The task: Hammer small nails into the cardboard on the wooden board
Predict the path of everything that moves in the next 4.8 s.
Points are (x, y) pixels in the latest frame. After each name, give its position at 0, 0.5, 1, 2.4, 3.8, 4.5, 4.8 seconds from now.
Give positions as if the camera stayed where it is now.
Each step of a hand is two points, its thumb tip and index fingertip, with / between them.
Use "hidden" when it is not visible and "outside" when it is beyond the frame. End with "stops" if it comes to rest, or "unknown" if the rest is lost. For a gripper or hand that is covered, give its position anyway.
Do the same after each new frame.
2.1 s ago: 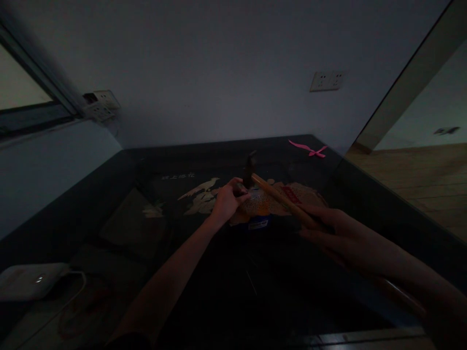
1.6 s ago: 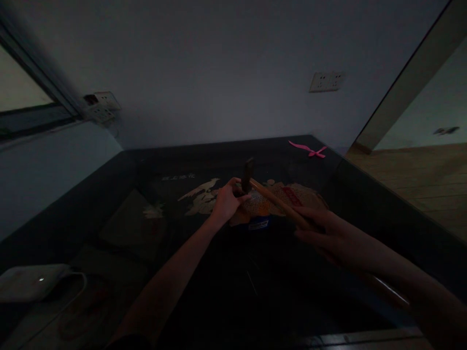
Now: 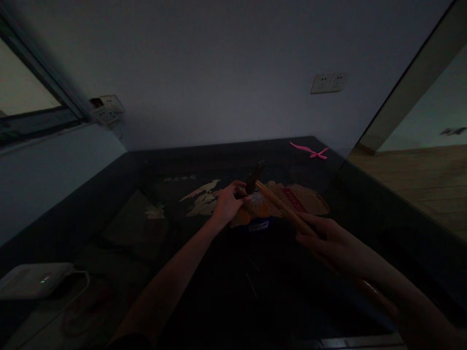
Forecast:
small metal nail: (251, 285) (251, 285) (251, 285) (251, 191) (248, 196) stops
left hand: (250, 198)/(247, 189) (252, 200)/(251, 186) (252, 267)/(260, 265) (251, 191)/(250, 190) (251, 197)/(251, 195) stops

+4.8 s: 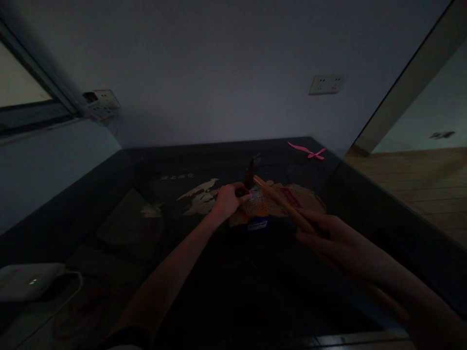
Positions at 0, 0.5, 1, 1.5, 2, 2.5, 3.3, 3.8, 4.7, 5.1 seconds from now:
wooden-handled hammer: (292, 210) (290, 216) (293, 211) (291, 213) (290, 217) (293, 214) (302, 210) stops
left hand: (249, 196)/(250, 193) (250, 197)/(250, 192) (249, 197)/(250, 195) (250, 197)/(250, 195) (249, 197)/(250, 193) (249, 197)/(249, 194) (253, 213)/(258, 209) (252, 264)/(254, 266) (250, 185)/(249, 183) (254, 192)/(252, 189)
right hand: (293, 233)/(281, 214) (293, 235)/(282, 218) (294, 234)/(283, 215) (294, 235)/(278, 218) (296, 237)/(282, 217) (295, 237)/(284, 217) (301, 228)/(292, 215) (300, 230)/(291, 217) stops

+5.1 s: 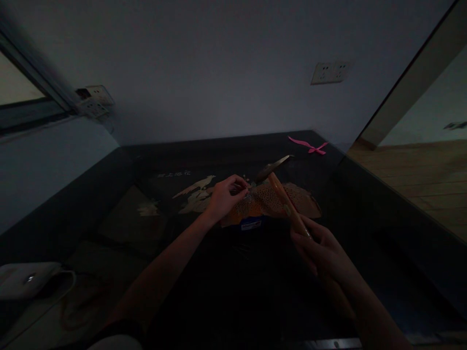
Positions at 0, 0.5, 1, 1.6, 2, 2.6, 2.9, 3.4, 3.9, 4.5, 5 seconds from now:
right hand: (289, 233)/(283, 217) (295, 227)/(288, 206) (294, 234)/(284, 208) (294, 239)/(283, 221) (291, 238)/(282, 217) (293, 238)/(283, 214) (289, 239)/(280, 216) (291, 240)/(280, 217) (289, 241)/(277, 218) (288, 238)/(277, 216) (288, 239)/(276, 215)

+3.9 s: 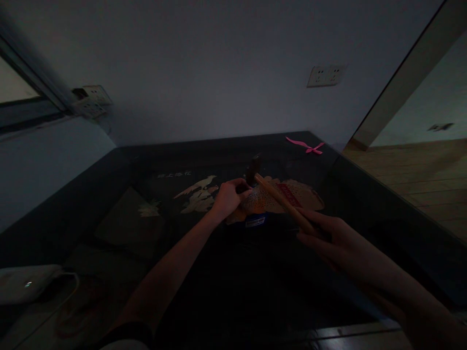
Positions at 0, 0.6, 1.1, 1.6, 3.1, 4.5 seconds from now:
wooden-handled hammer: (293, 211) (291, 210) (291, 209) (291, 212) (301, 202) (297, 205)
left hand: (250, 192)/(252, 190) (250, 191)/(250, 185) (250, 192)/(250, 186) (250, 192)/(250, 186) (261, 234)/(271, 232) (251, 218)/(254, 215)
right hand: (295, 233)/(282, 214) (294, 231)/(281, 211) (294, 232)/(281, 210) (293, 232)/(280, 211) (299, 220)/(291, 206) (295, 223)/(287, 210)

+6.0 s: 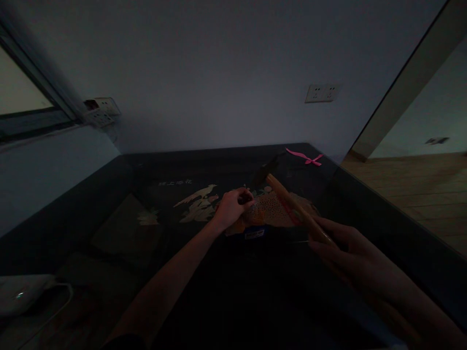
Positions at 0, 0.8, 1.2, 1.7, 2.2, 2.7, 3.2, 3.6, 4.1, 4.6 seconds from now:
wooden-handled hammer: (302, 214) (309, 215) (305, 216) (301, 218) (296, 225) (298, 222) (298, 220) (298, 220) (297, 223) (297, 219)
right hand: (306, 242)/(296, 220) (311, 247)/(298, 220) (309, 247)/(296, 220) (305, 246)/(295, 223) (302, 246)/(293, 224) (302, 247)/(290, 225) (302, 250)/(291, 225) (301, 249)/(290, 225) (301, 250)/(291, 227) (300, 244)/(290, 225)

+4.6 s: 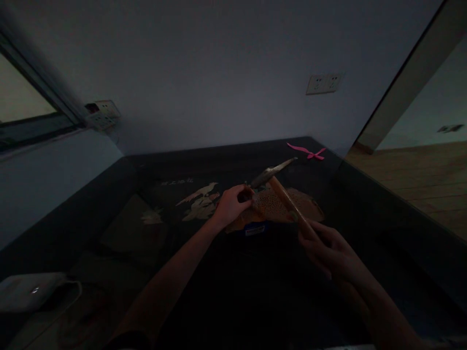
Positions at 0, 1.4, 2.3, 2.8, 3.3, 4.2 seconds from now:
wooden-handled hammer: (296, 214) (300, 214) (299, 213) (300, 213) (308, 206) (300, 217)
left hand: (253, 200)/(253, 195) (247, 264)/(252, 262) (252, 190)/(252, 189) (255, 197)/(255, 195) stops
right hand: (299, 239)/(289, 221) (300, 235)/(290, 221) (299, 234)/(291, 217) (298, 234)/(291, 218) (313, 236)/(299, 209) (305, 247)/(293, 221)

